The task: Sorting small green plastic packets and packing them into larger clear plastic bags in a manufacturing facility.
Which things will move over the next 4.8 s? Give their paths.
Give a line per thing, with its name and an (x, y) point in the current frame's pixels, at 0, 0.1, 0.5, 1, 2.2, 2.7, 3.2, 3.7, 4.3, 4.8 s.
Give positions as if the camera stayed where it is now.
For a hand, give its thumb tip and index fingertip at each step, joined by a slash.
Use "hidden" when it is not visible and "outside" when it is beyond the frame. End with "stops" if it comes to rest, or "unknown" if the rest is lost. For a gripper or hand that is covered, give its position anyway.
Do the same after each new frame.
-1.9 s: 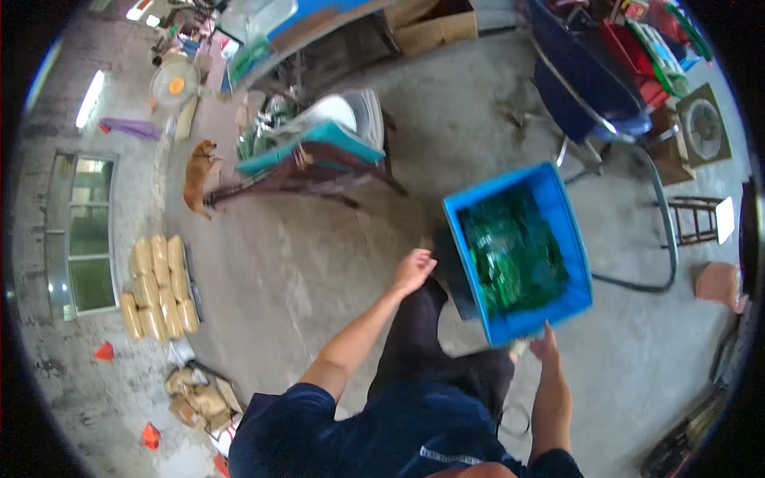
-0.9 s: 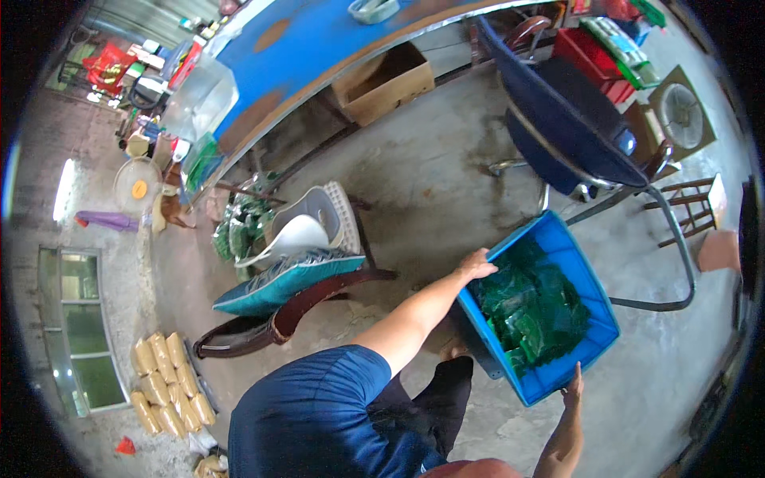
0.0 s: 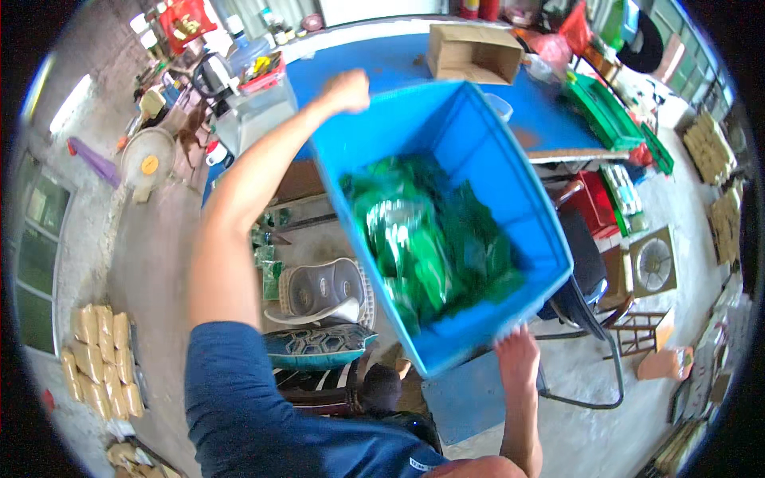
large blue plastic bin: (436, 221) (424, 172) (378, 111) (391, 97) (389, 42) (412, 37) stops
open cardboard box: (475, 54) (475, 54) (475, 54) (475, 54) (480, 37) (562, 82) (585, 116) stops
small clear tub with green packets: (473, 123) (473, 123) (473, 123) (473, 123) (473, 123) (473, 123) (466, 128) (462, 125) (476, 116) (480, 108)
empty clear plastic tub: (498, 108) (498, 108) (498, 108) (498, 108) (498, 108) (498, 108) (498, 108) (524, 114) (524, 89) (524, 89)
heap of green plastic packets: (428, 243) (408, 195) (356, 111) (386, 106) (382, 41) stops
left hand: (365, 102)/(360, 95) (366, 52)/(350, 35) (313, 137)/(299, 113) (364, 156)/(336, 128) (341, 66)/(325, 52) (365, 74)/(349, 72) (445, 153)/(432, 157) (435, 164)/(428, 163) (457, 151)/(451, 155) (426, 146)/(420, 157)
right hand: (527, 322)/(515, 324) (503, 242)/(477, 235) (427, 246)/(429, 235) (432, 143)/(443, 117) (490, 26)/(488, 26) (578, 93)/(580, 82) (533, 130)/(547, 133) (526, 131)/(526, 138) (514, 156)/(511, 164) (516, 155)/(513, 162)

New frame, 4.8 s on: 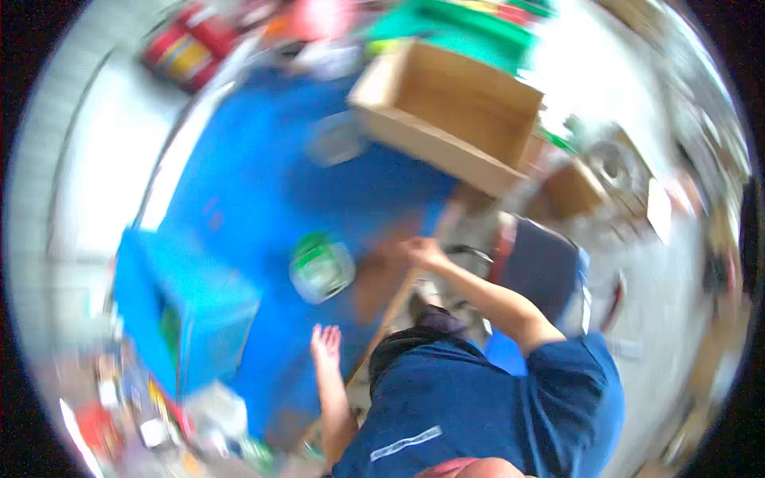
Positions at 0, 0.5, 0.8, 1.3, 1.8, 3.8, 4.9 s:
large blue plastic bin: (183, 311) (159, 329) (171, 304) (163, 301) (171, 271) (211, 275) (238, 251)
heap of green plastic packets: (170, 329) (170, 329) (170, 317) (164, 301) (150, 293) (279, 308) hidden
left hand: (314, 325)/(319, 324) (183, 357)/(190, 363) (188, 321)/(194, 350) (147, 330)/(134, 344) (176, 312)/(155, 305) unknown
right hand: (402, 247)/(405, 250) (192, 245)/(210, 237) (187, 240)/(199, 234) (205, 335)/(214, 315) (210, 236)/(194, 205) (285, 285)/(284, 273) (338, 257)/(327, 248)

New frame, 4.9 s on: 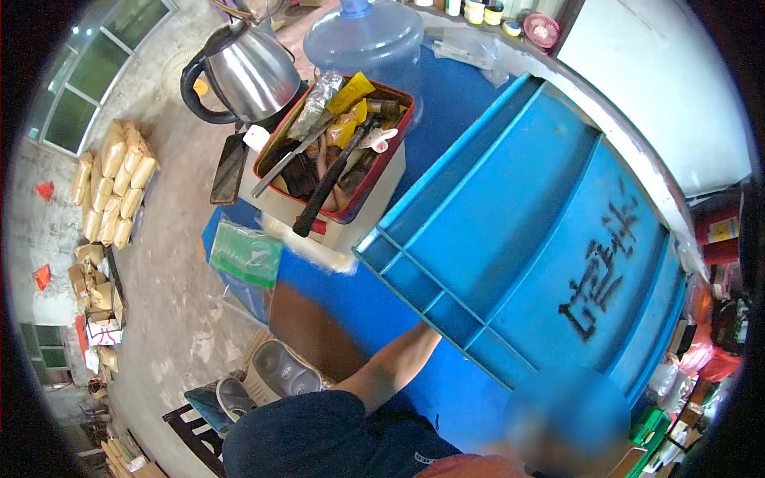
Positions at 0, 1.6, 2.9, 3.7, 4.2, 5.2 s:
large blue plastic bin: (538, 245) outside stops
heap of green plastic packets: hidden (400, 343) (424, 314) outside stops
right hand: (528, 401)/(539, 391) (467, 314)/(508, 285) (425, 360)/(443, 330) (448, 468)/(485, 472) outside outside

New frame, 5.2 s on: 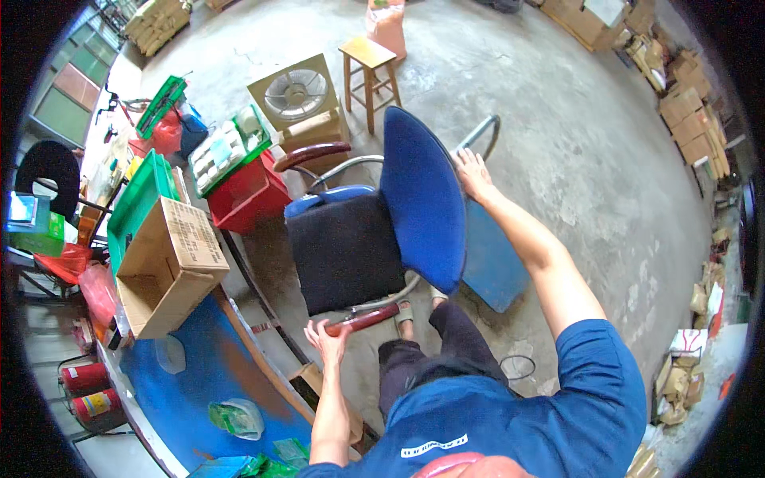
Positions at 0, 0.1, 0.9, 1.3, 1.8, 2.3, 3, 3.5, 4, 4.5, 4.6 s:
blue and black office chair: (377, 233) (381, 227) (435, 146) (455, 100) (453, 79) stops
blue platform trolley: (493, 257) (493, 257) (514, 260) (521, 276) (518, 280) (517, 271) (523, 274) (511, 266) stops
left hand: (345, 325)/(324, 319) (350, 331)/(331, 320) (414, 233)/(400, 218) (467, 165)/(453, 153) (318, 89)/(327, 92) (316, 81)/(320, 79) (348, 99)/(346, 106) (348, 289)/(350, 294) (455, 377)/(458, 374) (435, 422)/(433, 418) (430, 436)/(428, 431)
right hand: (463, 171)/(456, 151) (460, 169)/(452, 152) (542, 191)/(542, 176) (569, 220)/(568, 207) (567, 244)/(567, 246) (565, 234)/(567, 236) (571, 232)/(573, 233) (513, 218)/(516, 206) (425, 220)/(434, 211) (388, 310)/(390, 303) (387, 329)/(388, 322)

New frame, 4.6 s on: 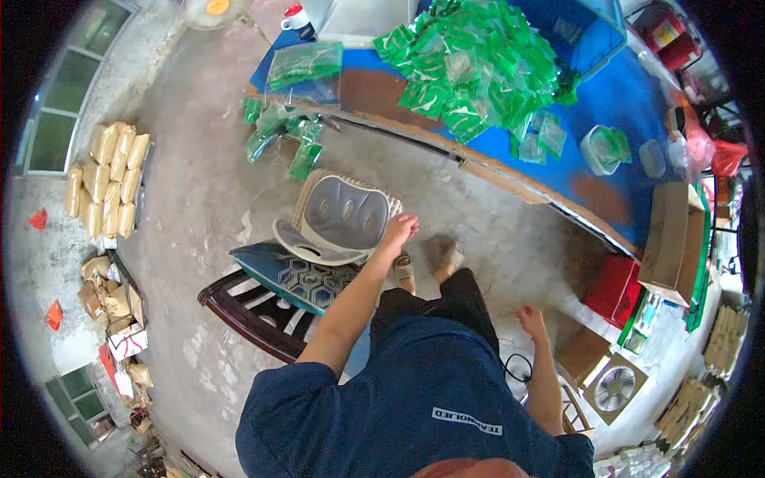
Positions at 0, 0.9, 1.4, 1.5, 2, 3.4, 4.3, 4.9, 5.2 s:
heap of green plastic packets: (472, 66) (484, 64) (477, 66) (461, 64) (464, 57) (431, 70) stops
small stack of green packets: hidden hidden hidden hidden hidden hidden (337, 110) (325, 102) (323, 103)
left hand: (417, 218)/(419, 220) (298, 66)/(282, 48) (318, 77)/(311, 55) (318, 78)/(312, 55) (339, 70)/(333, 44) (320, 70)/(314, 45) (334, 117)/(340, 111) (320, 116)/(322, 110) (317, 116)/(320, 109)
right hand: (519, 307)/(518, 308) (430, 94)/(466, 74) (431, 100)/(460, 83) (438, 101)/(465, 83) (471, 89)/(486, 72) (361, 108)/(373, 90) (372, 109)/(380, 100) (354, 107)/(362, 85) (346, 117)/(342, 89)

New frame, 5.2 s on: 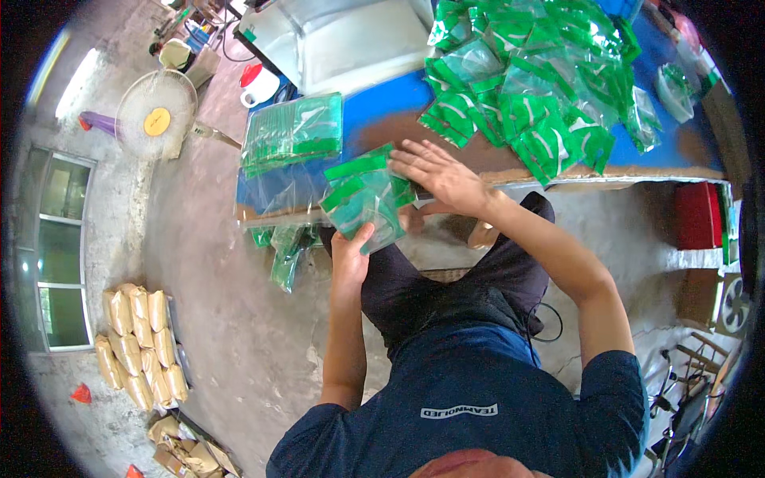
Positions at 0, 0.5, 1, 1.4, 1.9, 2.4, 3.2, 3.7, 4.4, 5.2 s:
small stack of green packets: (366, 200) (389, 203) (408, 228) (396, 213) (431, 193) (438, 200) (403, 207) (413, 206) (391, 224) (386, 223)
left hand: (370, 225)/(365, 210) (388, 223)/(386, 208) (392, 232)/(386, 216) (396, 235)/(390, 216) (430, 207)/(428, 198) (447, 218)/(435, 194) (406, 227)/(417, 206) (417, 228)/(410, 206) (393, 240)/(398, 220) (393, 237)/(398, 221)
right hand: (417, 206)/(393, 164) (404, 169)/(406, 171) (428, 192)/(423, 183) (549, 131)/(573, 113) (533, 125)/(554, 116) (473, 162)/(481, 145) (468, 171)/(469, 179) (463, 186)/(461, 166) (438, 175)/(443, 137) (429, 195)/(417, 178)

